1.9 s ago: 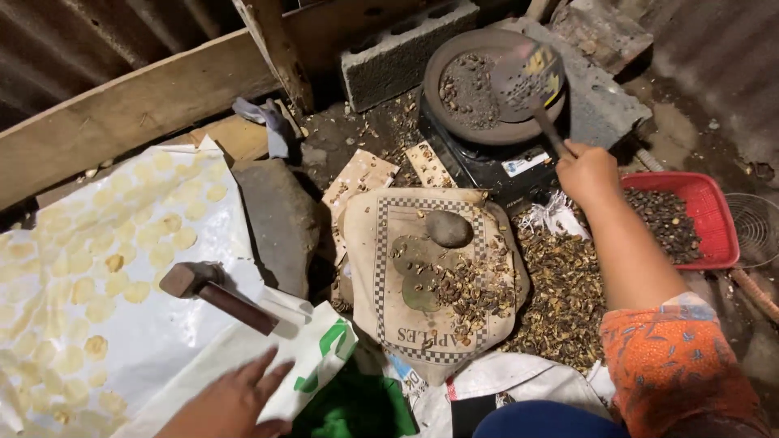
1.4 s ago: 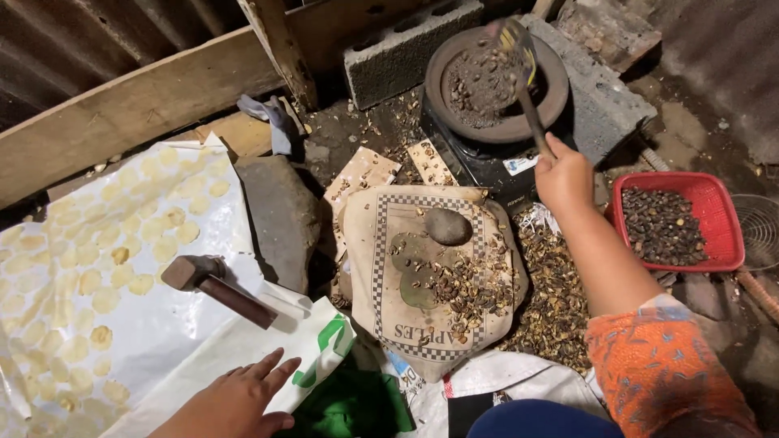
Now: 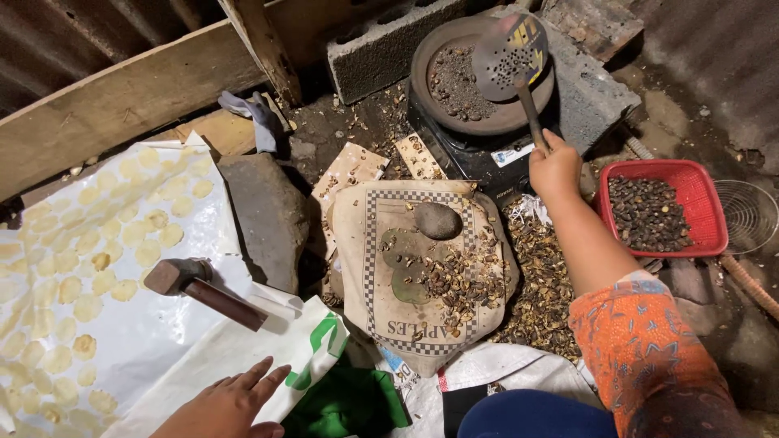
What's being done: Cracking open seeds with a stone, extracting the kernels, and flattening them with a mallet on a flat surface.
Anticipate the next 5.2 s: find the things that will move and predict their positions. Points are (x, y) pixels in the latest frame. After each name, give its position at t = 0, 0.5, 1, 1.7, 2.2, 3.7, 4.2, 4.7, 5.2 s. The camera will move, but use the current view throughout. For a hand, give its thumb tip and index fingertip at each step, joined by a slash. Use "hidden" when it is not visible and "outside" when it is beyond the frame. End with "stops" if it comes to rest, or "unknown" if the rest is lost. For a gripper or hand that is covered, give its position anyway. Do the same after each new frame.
slotted metal skimmer with wooden handle: (520, 83) (509, 104) (491, 98) (495, 113) (495, 113) (491, 119) (483, 104) (492, 116) (486, 124)
scoop of dark roasted seeds: hidden hidden hidden hidden (476, 85) (484, 96) (475, 74) (480, 98) (471, 112)
bunch of broken seed shells: (460, 282) (460, 282) (460, 282) (480, 280) hidden hidden hidden hidden hidden
left hand: (280, 432)/(282, 366) (272, 436)/(279, 365) (271, 437)/(281, 371) (277, 433)/(288, 366) outside/(281, 378) outside/(280, 381) outside/(280, 379) (301, 425)/(316, 365) (416, 269)/(394, 233)
right hand: (537, 148)/(547, 131) (547, 159)/(539, 148) (540, 159)/(535, 146) (419, 313)/(421, 292) (575, 148)/(569, 155) (534, 170)/(528, 157) (539, 165)/(530, 146) (542, 173)/(549, 164) (558, 192)/(562, 181)

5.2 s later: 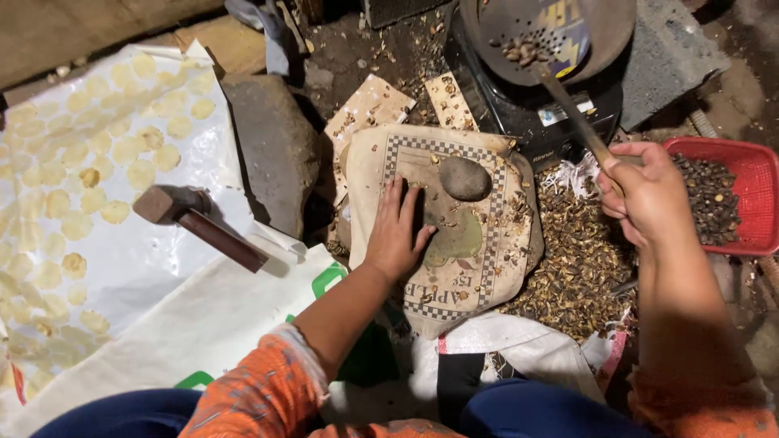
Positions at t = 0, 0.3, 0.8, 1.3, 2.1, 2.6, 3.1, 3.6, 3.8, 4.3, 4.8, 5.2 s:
slotted metal skimmer with wooden handle: (542, 68) (498, 142) (559, 65) (534, 79) stops
round grey stone: (465, 179) (465, 179) (465, 179) (462, 187) (450, 215) (432, 207) (438, 209) (424, 204) (431, 196) (444, 205) (430, 203) (439, 214)
scoop of dark roasted seeds: (525, 51) (475, 126) hidden hidden hidden hidden hidden hidden hidden hidden hidden hidden
left hand: (431, 227)/(413, 185) (438, 223)/(385, 172) (430, 225)/(429, 207) (428, 222)/(420, 213) (414, 215)/(408, 206) (422, 222)/(414, 203) (408, 218)/(405, 206) (408, 224)/(397, 200) (405, 218)/(400, 204) (422, 219)/(415, 207) (407, 218)/(404, 205) (413, 217)/(409, 208)
right hand: (610, 161)/(616, 149) (626, 238)/(623, 214) (604, 141)/(615, 121) (452, 200)/(460, 167) (443, 216)/(453, 190) (429, 219)/(432, 189) (434, 221)/(438, 191) (424, 220)/(423, 188) (429, 204)/(435, 177) (443, 224)/(444, 193) (425, 211)/(434, 181) (436, 230)/(441, 198)

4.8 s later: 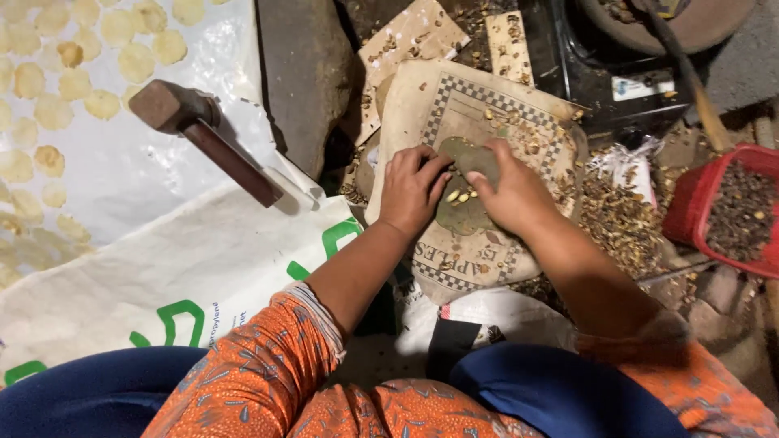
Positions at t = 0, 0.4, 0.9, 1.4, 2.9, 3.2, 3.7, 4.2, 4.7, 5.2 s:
round grey stone: (480, 165) (487, 179) (480, 167) (486, 172) (477, 169) (485, 176) (476, 165) (475, 157) (466, 166) (451, 176)
left hand: (448, 177)/(448, 162) (455, 177)/(453, 166) (439, 185)/(446, 159) (455, 179)/(450, 166) (439, 180)/(442, 164) (450, 177)/(447, 166) (435, 178)/(437, 163) (444, 180)/(442, 152) (439, 174)/(436, 156) (425, 176)/(435, 154)
right hand: (470, 173)/(486, 140) (479, 196)/(490, 162) (476, 176)/(490, 143) (480, 191)/(488, 157) (472, 177)/(487, 148) (483, 191)/(486, 150) (471, 171)/(487, 140) (467, 179)/(480, 143) (462, 189)/(471, 152) (452, 195)/(456, 153)

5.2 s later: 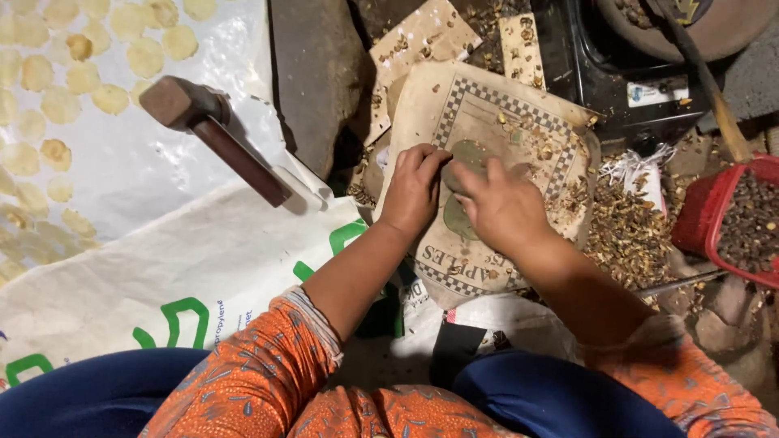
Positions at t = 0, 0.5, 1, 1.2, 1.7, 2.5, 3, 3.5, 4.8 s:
round grey stone: (463, 176) (471, 154) (486, 156) (458, 166) (468, 161) (457, 160) (520, 136) stops
left hand: (436, 176)/(447, 154) (445, 170)/(447, 154) (442, 181)/(431, 156) (429, 193)/(431, 178) (441, 172)/(438, 134) (463, 220)/(424, 152) (462, 222)/(421, 155) (470, 212)/(474, 176) (428, 166)/(434, 155)
right hand: (465, 196)/(469, 153) (468, 163)/(475, 127) (479, 176)/(492, 137) (456, 184)/(451, 142) (463, 181)/(469, 143) (457, 180)/(460, 143) (487, 211)/(490, 206) (488, 219)/(496, 209) (512, 210)/(514, 206)

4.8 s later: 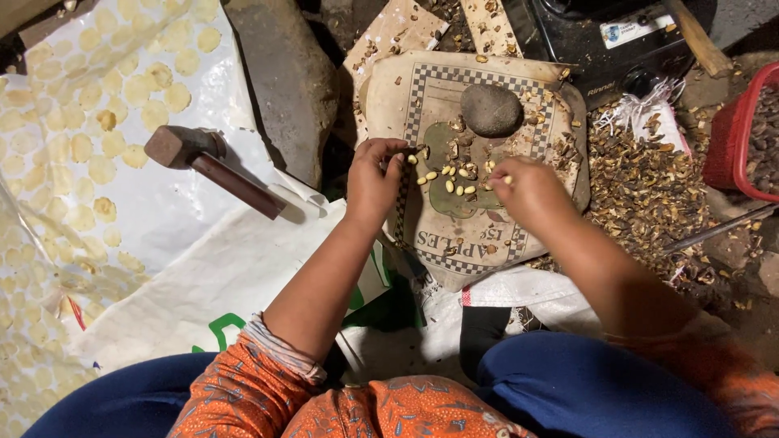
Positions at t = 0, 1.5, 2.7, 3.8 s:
handful of pale yellow kernels: (452, 183) (452, 183) (438, 183) (443, 197)
left hand: (398, 157)/(402, 146) (426, 181)/(424, 169) (445, 187)/(444, 176) (441, 171)/(463, 175)
right hand: (493, 183)/(496, 179) (477, 172)/(476, 167) (488, 184)/(490, 178) (451, 183)/(449, 179)

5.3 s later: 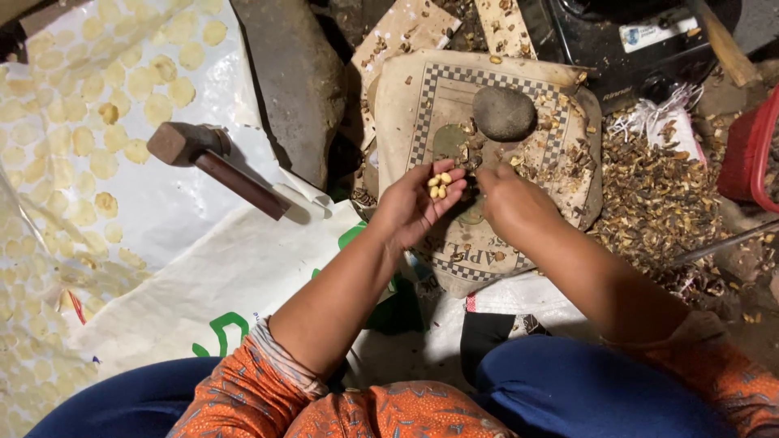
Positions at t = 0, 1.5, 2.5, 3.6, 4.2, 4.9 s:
square-headed mallet with brown handle: (211, 164) (211, 164) (211, 164) (205, 164) (114, 121) (174, 159)
handful of pale yellow kernels: (438, 185) (444, 196) (388, 152) hidden hidden (112, 167)
left hand: (425, 163)/(451, 164) (416, 161)/(448, 168) (389, 118)/(401, 128) (119, 156)/(109, 154) (111, 165)/(90, 160) (122, 166)/(109, 161)
right hand: (484, 201)/(484, 184) (459, 181)/(450, 175) (457, 140)/(457, 125) (214, 178)/(224, 144) (126, 131)/(136, 106) (181, 170)/(193, 140)

